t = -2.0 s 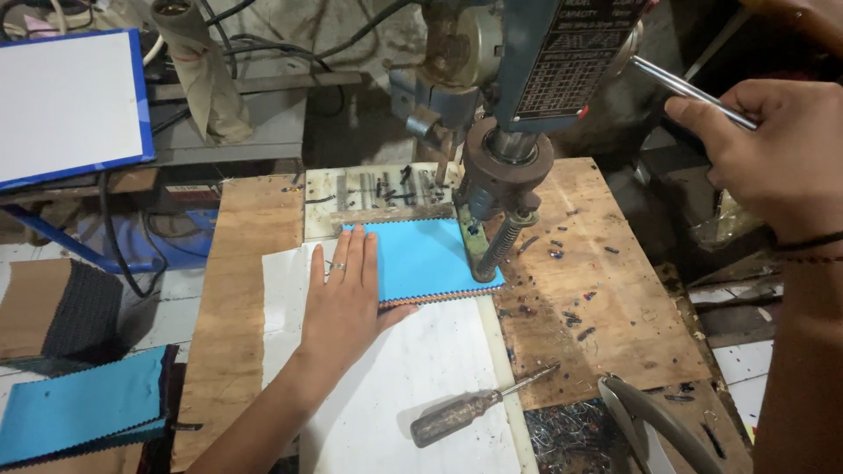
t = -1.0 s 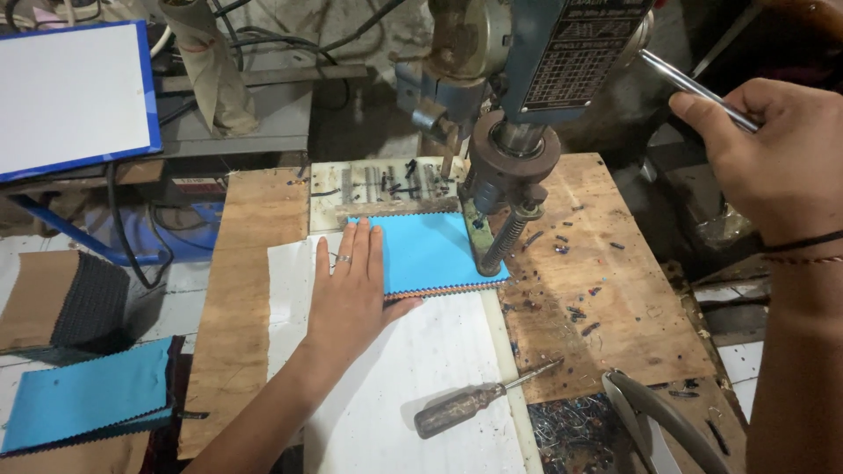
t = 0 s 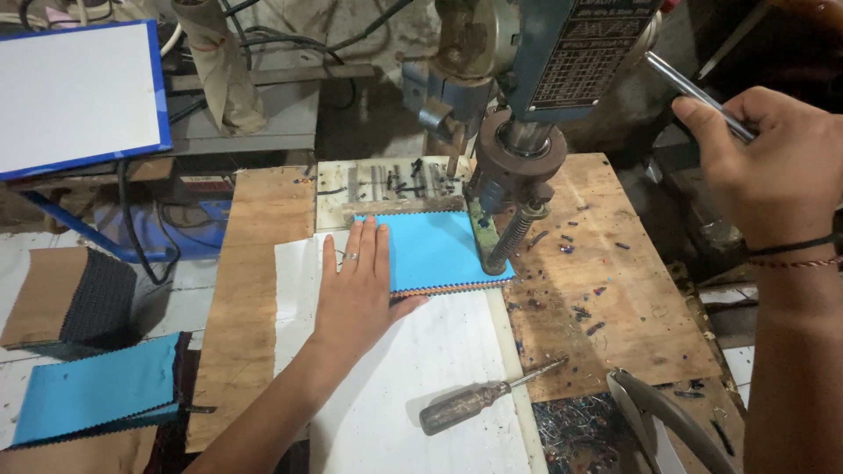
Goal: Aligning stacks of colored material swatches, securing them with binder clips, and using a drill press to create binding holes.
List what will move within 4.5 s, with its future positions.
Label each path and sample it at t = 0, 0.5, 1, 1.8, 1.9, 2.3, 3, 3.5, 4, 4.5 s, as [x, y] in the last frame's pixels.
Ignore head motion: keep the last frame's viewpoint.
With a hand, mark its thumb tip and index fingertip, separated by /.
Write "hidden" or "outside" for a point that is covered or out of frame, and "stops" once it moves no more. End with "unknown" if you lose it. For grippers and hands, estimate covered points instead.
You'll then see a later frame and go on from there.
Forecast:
drill press feed handle with red knobs: [698, 96] [696, 97] [693, 98] [688, 99] [687, 102] [679, 97] [680, 100] [676, 105] stops
right hand: [684, 96]/[724, 147] [684, 99]/[723, 152] [681, 99]/[715, 149] [678, 98]/[711, 157] [677, 100]/[712, 159] [671, 105]/[705, 166] [675, 119]/[707, 179] [670, 118]/[713, 178] [665, 119]/[697, 177] [664, 120]/[680, 172]

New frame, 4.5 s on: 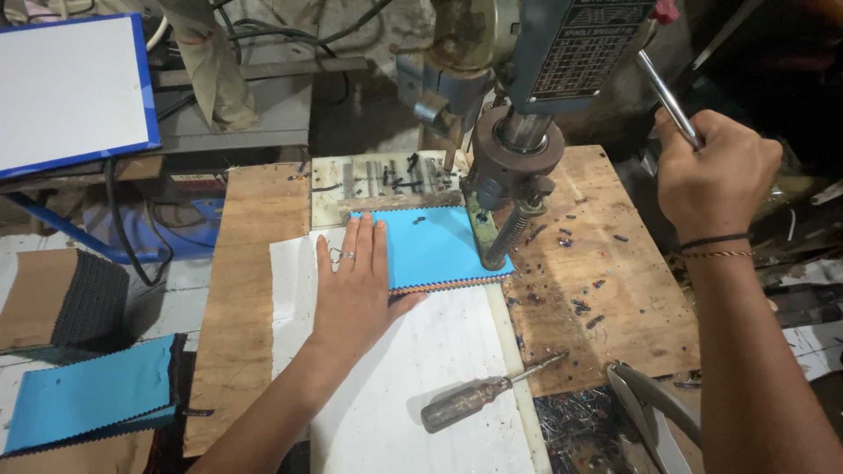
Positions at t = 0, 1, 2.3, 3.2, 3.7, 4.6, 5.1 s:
drill press feed handle with red knobs: [670, 99] [666, 102] [655, 105] [651, 105] [646, 107] stops
right hand: [663, 111]/[679, 163] [658, 109]/[687, 171] [655, 118]/[663, 163] [649, 117]/[667, 169] [649, 117]/[664, 168] [641, 117]/[661, 164] [637, 114]/[649, 165]

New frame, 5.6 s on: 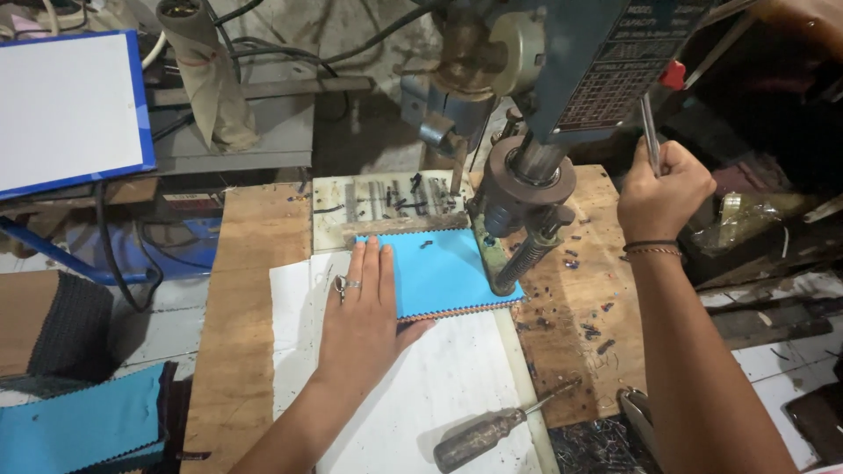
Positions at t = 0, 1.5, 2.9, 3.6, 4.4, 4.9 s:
drill press feed handle with red knobs: [651, 134] [641, 139] [647, 134] [652, 69] [681, 51] [681, 51]
left hand: [435, 321]/[384, 246] [433, 321]/[385, 245] [436, 319]/[384, 248] [430, 321]/[380, 246] [395, 263]/[338, 248] [399, 274]/[360, 264]
right hand: [647, 141]/[659, 189] [639, 129]/[639, 176] [636, 147]/[654, 182] [681, 11]/[689, 23] [451, 382]/[438, 368] outside/[462, 442]

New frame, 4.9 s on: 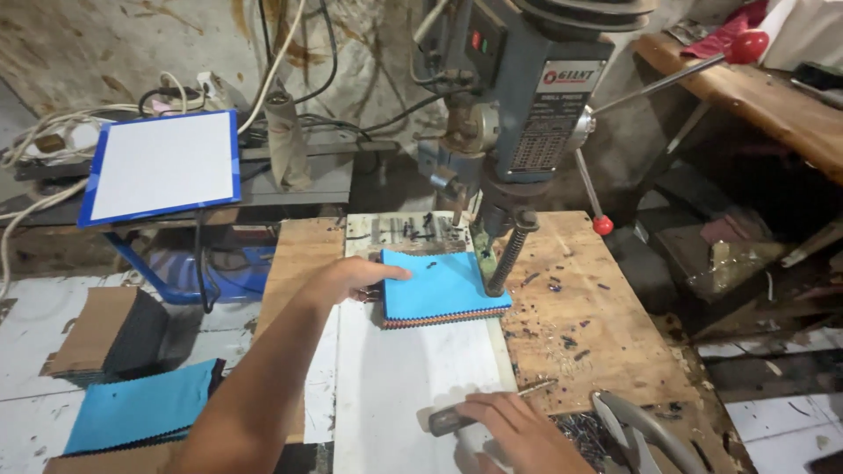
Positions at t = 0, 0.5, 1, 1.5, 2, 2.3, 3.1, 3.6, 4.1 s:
stack of colored swatches with blue and green faces: [443, 288] [448, 310] [405, 455] [404, 472] [408, 470] [406, 473] [408, 465] stops
screwdriver with dark brown handle: [481, 409] [485, 420] [559, 435] [473, 342] [463, 351] [462, 351] [485, 356] hidden hidden
left hand: [411, 277]/[383, 275] [422, 312]/[409, 319] [359, 462]/[372, 447] [430, 406]/[393, 384] [438, 407]/[415, 386] [444, 398]/[415, 385] [440, 387]/[428, 373] [437, 394]/[417, 368] [427, 400]/[408, 361]
right hand: [470, 449]/[455, 411] [473, 426]/[463, 415] [541, 447]/[546, 400] [462, 362]/[472, 316] [461, 372]/[467, 321] [456, 374]/[465, 327] [482, 369]/[480, 340] [488, 375]/[498, 348] [421, 385]/[423, 357]

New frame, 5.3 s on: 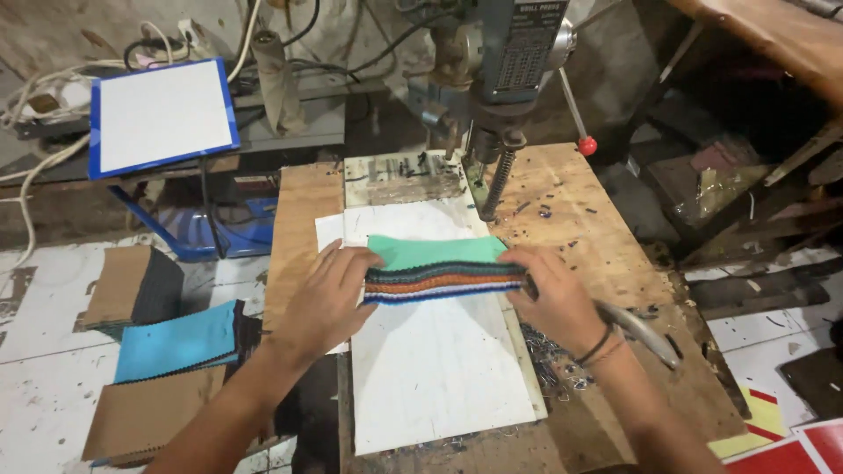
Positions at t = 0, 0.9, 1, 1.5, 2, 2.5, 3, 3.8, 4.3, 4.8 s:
stack of colored swatches with blue and green faces: [441, 269] [426, 333] [426, 333] [426, 329] [433, 330] [425, 329] [421, 332] [447, 287] [441, 212] [442, 217]
left hand: [374, 305]/[380, 266] [368, 393]/[362, 360] [369, 390]/[362, 362] [410, 382]/[386, 323] [414, 385]/[388, 308] [394, 390]/[374, 323] [359, 308]/[338, 329] [395, 271]/[381, 276] [397, 199]/[374, 208] [395, 201]/[376, 208]
right hand: [506, 286]/[504, 258] [391, 297]/[392, 301] [393, 302]/[390, 298] [492, 265]/[478, 249] [477, 305]/[513, 328] [474, 305]/[492, 296] [469, 312]/[493, 294] [491, 269]/[516, 258] [503, 206]/[494, 200] [497, 202]/[494, 199]

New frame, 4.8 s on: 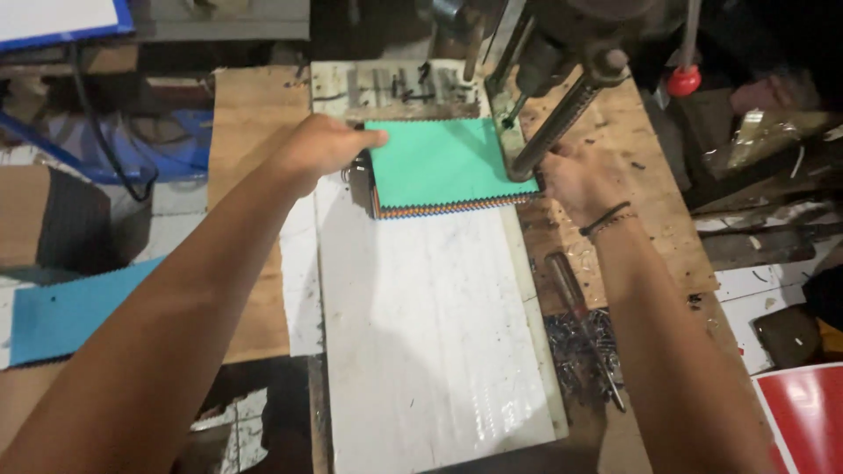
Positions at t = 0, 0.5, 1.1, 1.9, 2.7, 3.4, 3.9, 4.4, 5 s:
drill press feed handle with red knobs: [690, 33] [690, 33] [690, 33] [690, 33] [690, 33] [690, 33] [690, 33] [690, 33] outside
left hand: [386, 141]/[357, 146] [379, 137]/[354, 144] [396, 225]/[391, 180] [414, 204]/[421, 167] [410, 221]/[412, 125] [417, 220]/[427, 128] [434, 219]/[421, 144] [422, 217]/[410, 146] [421, 216]/[406, 140]
right hand: [522, 147]/[518, 141] [518, 154]/[523, 150] [517, 155]/[525, 162] [518, 157]/[524, 165] [516, 155]/[521, 163] [519, 150]/[522, 138] [518, 149]/[522, 140] [564, 133]/[565, 127] outside

